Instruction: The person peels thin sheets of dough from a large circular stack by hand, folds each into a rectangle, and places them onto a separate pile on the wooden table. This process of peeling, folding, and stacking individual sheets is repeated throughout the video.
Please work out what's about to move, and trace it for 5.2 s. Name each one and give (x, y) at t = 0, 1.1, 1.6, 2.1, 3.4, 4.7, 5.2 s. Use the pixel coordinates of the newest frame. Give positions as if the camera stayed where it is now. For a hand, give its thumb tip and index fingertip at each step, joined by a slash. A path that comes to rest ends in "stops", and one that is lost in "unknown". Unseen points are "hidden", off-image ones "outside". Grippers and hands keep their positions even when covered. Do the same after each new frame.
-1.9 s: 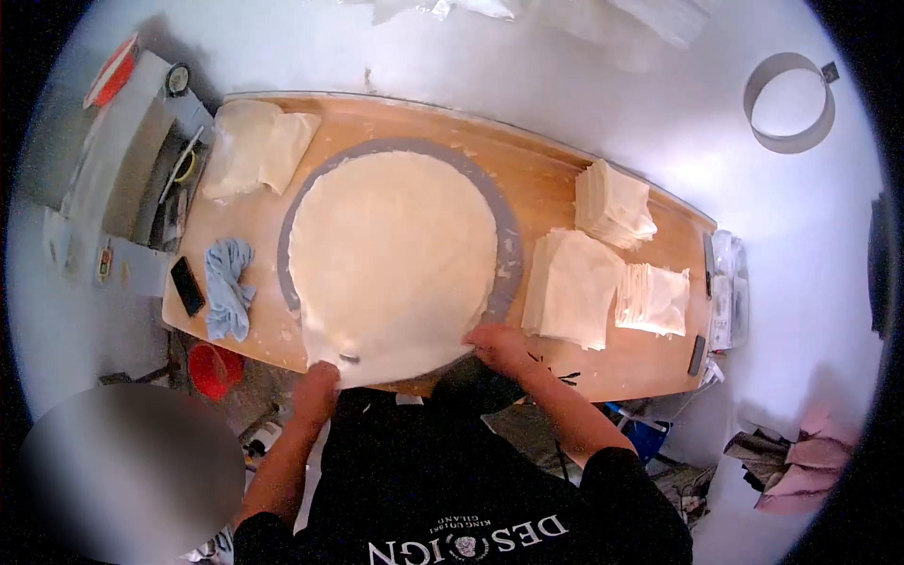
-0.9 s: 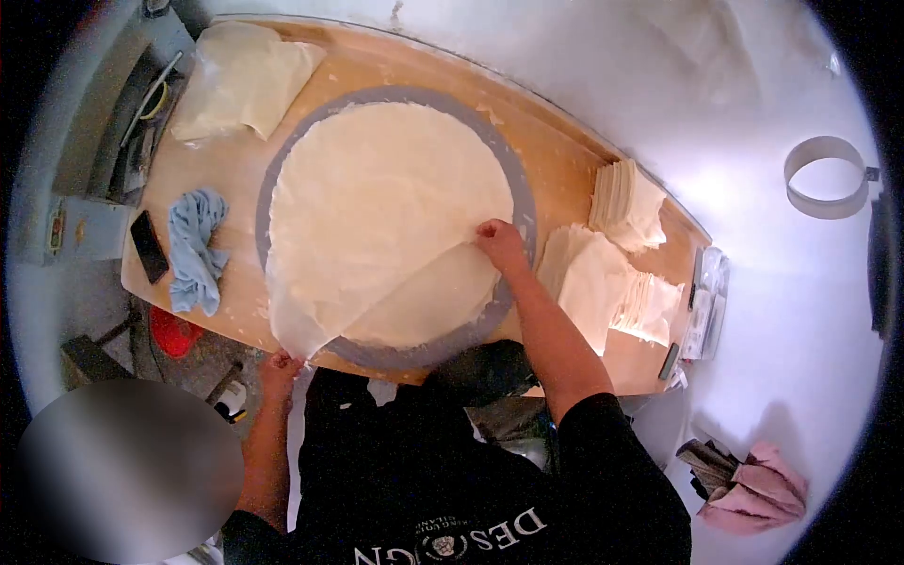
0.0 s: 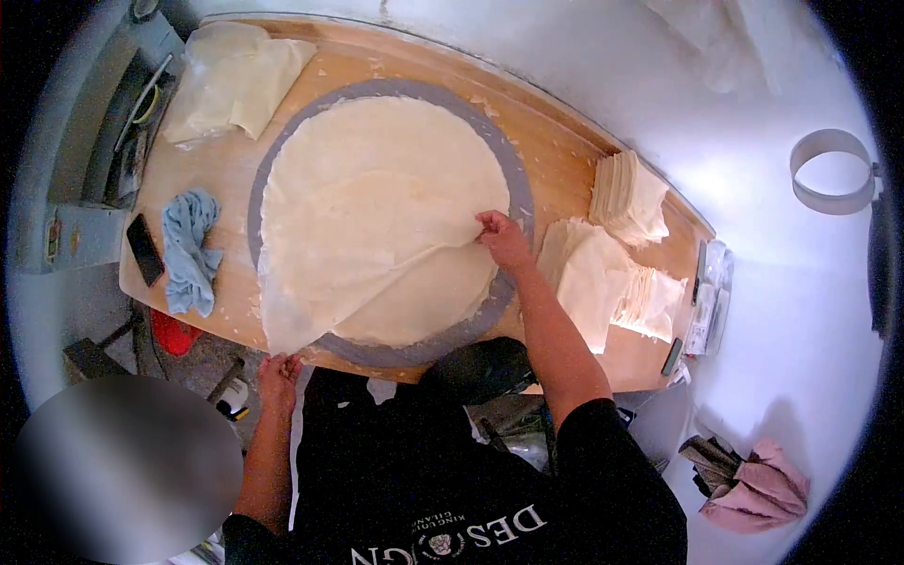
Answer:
thin dough sheet: (364, 243) (372, 248) (377, 247) (362, 245) (365, 246) (392, 214) (395, 223)
left hand: (281, 356)/(278, 352) (276, 347)/(271, 340) (279, 350)/(274, 343) (282, 350)/(278, 343) (271, 338)/(267, 334) (386, 245)/(384, 231) (405, 274)/(399, 266)
right hand: (477, 233)/(476, 225) (472, 277)/(489, 268) (497, 278)/(501, 268) (479, 235)/(492, 219) (490, 209)/(489, 215) (506, 255)/(511, 251) (509, 262)/(513, 261)

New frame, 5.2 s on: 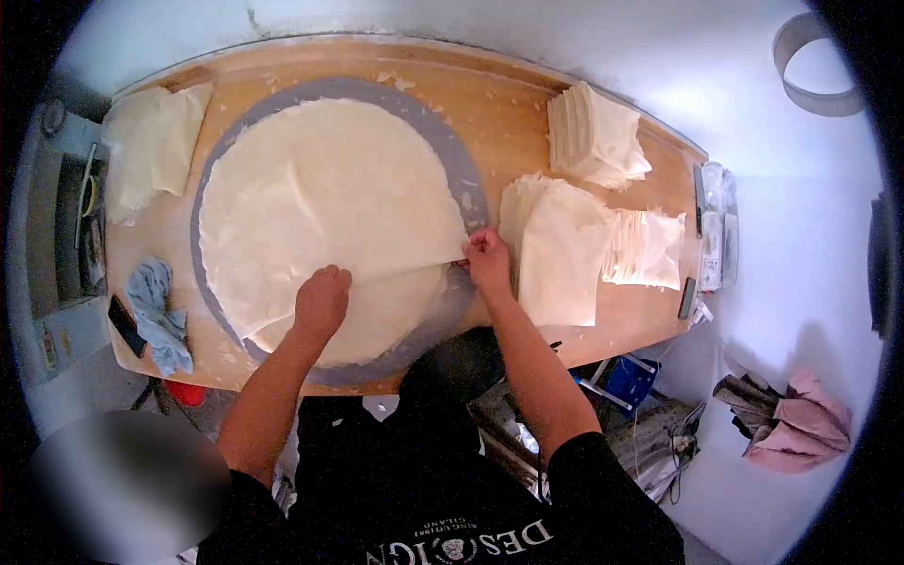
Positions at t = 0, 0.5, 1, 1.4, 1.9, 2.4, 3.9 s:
thin dough sheet: (325, 237) (330, 243) (361, 251) (335, 236) (316, 251) (284, 256) (322, 245)
left hand: (348, 289)/(340, 282) (364, 207)/(353, 195) (382, 200)/(374, 197) (375, 283)/(372, 255) (385, 325)/(391, 298) (363, 332)/(352, 300) (342, 308)/(337, 292)
right hand: (464, 244)/(469, 242) (465, 252)/(470, 251) (464, 248)/(469, 248) (455, 249)/(460, 249) (423, 247)/(427, 243) (317, 269)/(325, 264) (361, 268)/(366, 269)

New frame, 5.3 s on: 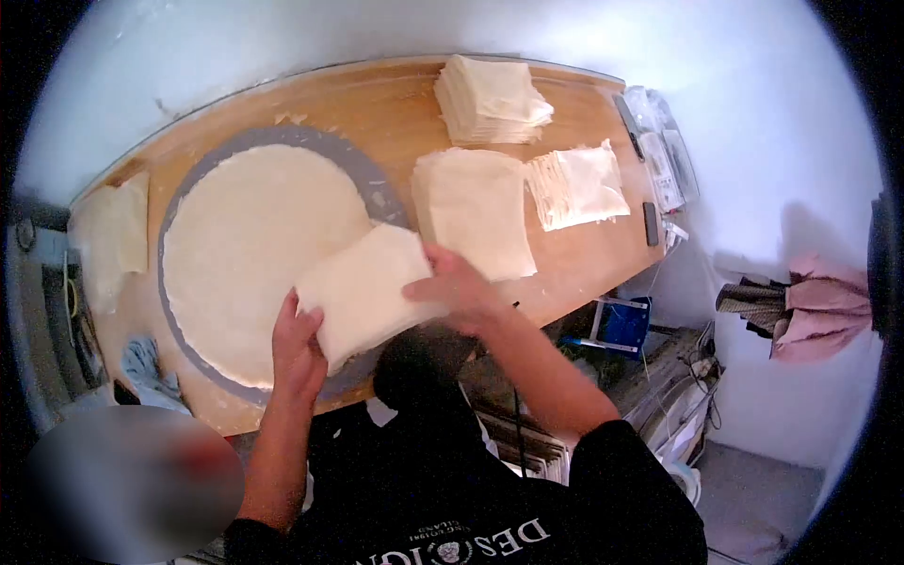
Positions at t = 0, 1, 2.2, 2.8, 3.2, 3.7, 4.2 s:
thin dough sheet: (367, 290) (484, 211) (477, 216) stops
left hand: (319, 309)/(315, 281) (485, 265)/(493, 246) (333, 355)/(322, 340) (320, 353)/(316, 349) (331, 298)/(328, 296) (354, 256)/(353, 261) (357, 254)/(355, 255)
right hand: (405, 296)/(390, 251) (508, 206)/(508, 182) (370, 279)/(374, 272) (376, 271)/(381, 272) (356, 275)/(364, 275) (362, 267)/(364, 266) (363, 253)/(368, 250)

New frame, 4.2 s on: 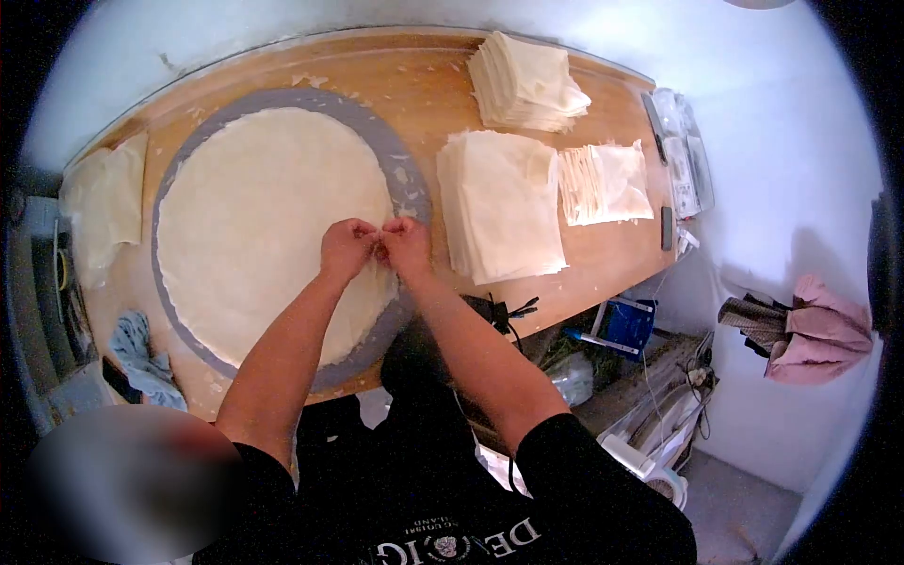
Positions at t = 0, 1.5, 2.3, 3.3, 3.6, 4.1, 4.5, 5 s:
thin dough sheet: (275, 233) (266, 236) (217, 254) (108, 364) (56, 397) (126, 327) (47, 332) (244, 309)
left hand: (374, 234)/(371, 236) (331, 220)/(320, 235) (221, 295)/(221, 302) unknown
right hand: (379, 232)/(384, 230) (395, 231)/(396, 234) (325, 323)/(327, 306) (169, 461)/(157, 444) (99, 480)/(86, 459) (64, 234)/(81, 211) (83, 228)/(89, 176) (370, 317)/(362, 310)

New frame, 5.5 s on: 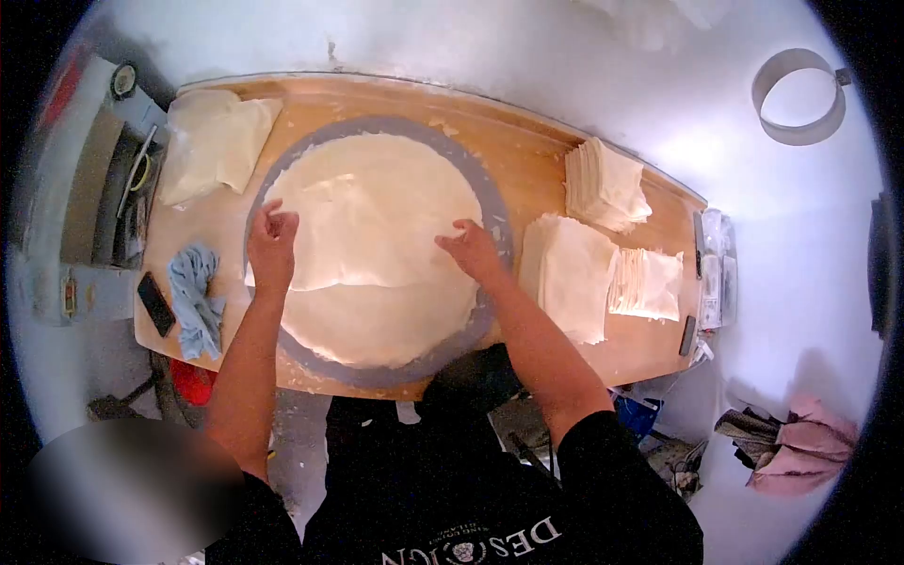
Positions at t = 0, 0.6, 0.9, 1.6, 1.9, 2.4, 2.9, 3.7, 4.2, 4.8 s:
thin dough sheet: (360, 237) (364, 238) (369, 259) (381, 263) (385, 260) (388, 265) (379, 256) (334, 256) (336, 261) (367, 257)
left hand: (289, 220)/(282, 212) (263, 277)/(263, 286) (260, 308)/(256, 312) (386, 217)/(372, 221) (394, 186)/(393, 195) (407, 217)/(394, 202) (404, 313)/(409, 289) (387, 335)/(382, 305) (284, 299)/(276, 305) (365, 303)/(358, 294)
right hand: (438, 242)/(457, 226) (447, 279)/(456, 265) (489, 290)/(493, 290) (482, 294)/(484, 293) (482, 296)/(485, 296) (483, 298)/(486, 295) (475, 290)/(480, 282) (385, 265)/(388, 252) (400, 263)/(403, 243) (376, 327)/(375, 308)

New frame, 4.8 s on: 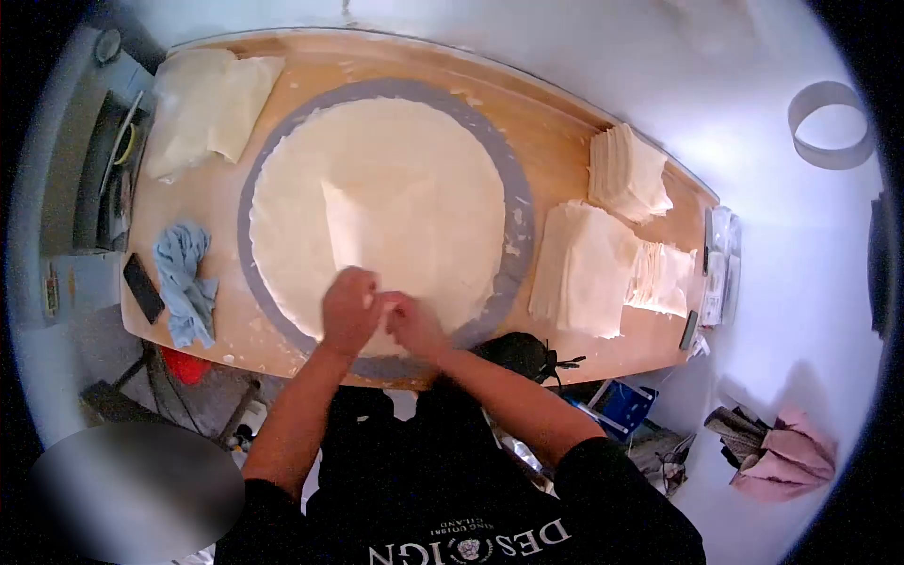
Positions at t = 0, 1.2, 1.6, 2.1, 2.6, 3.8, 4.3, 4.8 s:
thin dough sheet: (381, 240) (509, 307) (634, 274) (604, 272) stops
thin dough sheet: hidden (375, 217) (375, 217) (375, 217) (377, 224) (365, 231) (364, 225) (347, 233)
left hand: (379, 294)/(371, 284) (478, 317)/(470, 289) (618, 305)/(614, 267) (473, 323)/(471, 297) (471, 289)/(474, 272) (433, 176)/(466, 150) (412, 167)/(413, 162) (324, 284)/(332, 272)
right hand: (388, 317)/(386, 295) (550, 322)/(541, 279) (649, 324)/(655, 291) (586, 315)/(584, 305) (477, 280)/(477, 285) (435, 254)/(429, 237) (459, 219)/(463, 197) (462, 274)/(456, 254)

